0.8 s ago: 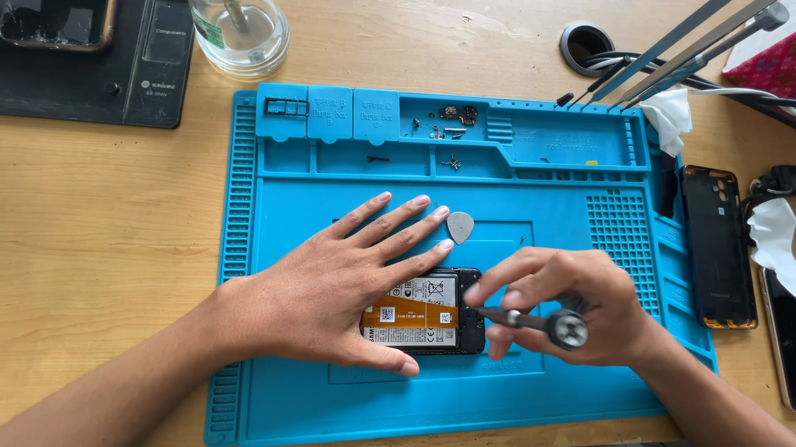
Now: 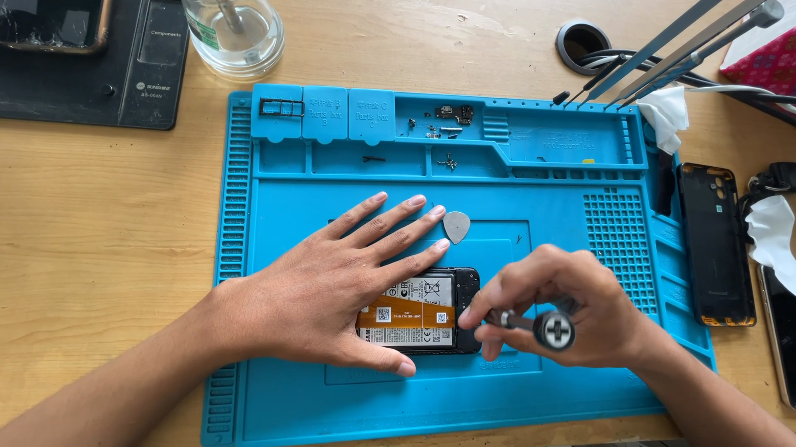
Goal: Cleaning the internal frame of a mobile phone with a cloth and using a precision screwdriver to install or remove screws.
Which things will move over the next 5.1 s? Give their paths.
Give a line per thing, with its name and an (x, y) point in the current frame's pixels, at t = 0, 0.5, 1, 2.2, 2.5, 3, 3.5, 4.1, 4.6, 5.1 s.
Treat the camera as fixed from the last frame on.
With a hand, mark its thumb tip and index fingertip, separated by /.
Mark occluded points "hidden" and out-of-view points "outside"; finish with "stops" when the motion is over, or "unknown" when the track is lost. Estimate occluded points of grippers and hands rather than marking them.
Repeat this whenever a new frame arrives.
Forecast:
silver precision screwdriver: (520, 323) (532, 312) (524, 323) (568, 167) (544, 170) (541, 170) (537, 172) (552, 164) (534, 202) (521, 216)
tiny screw: hidden hidden hidden hidden hidden hidden hidden (459, 147) (424, 204) (410, 224)
left hand: (415, 376)/(454, 244) (416, 376)/(451, 244) (413, 376)/(452, 244) (414, 374)/(452, 244) (416, 375)/(454, 246) (416, 376)/(454, 244) (415, 374)/(454, 245) (418, 378)/(450, 244) (413, 238)/(411, 200) (412, 246)/(414, 226)
right hand: (486, 339)/(500, 297) (490, 341)/(499, 302) (504, 342)/(476, 315) (554, 180)/(554, 143) (530, 187)/(526, 150) (528, 184)/(521, 152) (524, 186)/(519, 155) (544, 178)/(539, 147) (534, 220)/(524, 190) (523, 236)/(510, 208)

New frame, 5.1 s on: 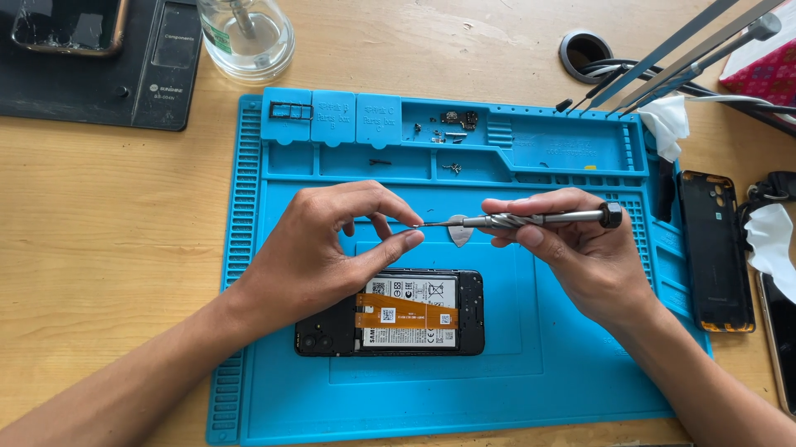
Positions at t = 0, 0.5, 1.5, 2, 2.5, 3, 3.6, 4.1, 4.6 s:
silver precision screwdriver: (525, 220) (576, 221) (551, 281) (543, 282) (542, 285) (542, 284) (540, 283) (542, 299) (541, 295)
tiny screw: (415, 226) (484, 273) (482, 322) stops
left hand: (417, 248)/(420, 228) (390, 226)/(398, 218) (388, 220)/(392, 210) (388, 220)/(394, 213) (388, 219)/(394, 212) (389, 221)/(393, 212) (386, 221)/(393, 213) (388, 221)/(394, 214) (430, 288)/(424, 278)
right hand: (526, 240)/(514, 211) (577, 219)/(555, 217) (522, 294)/(517, 286) (514, 295)/(511, 284) (510, 300)/(508, 289) (510, 300)/(507, 289) (510, 296)/(507, 285) (503, 315)/(507, 301) (503, 312)/(507, 298)

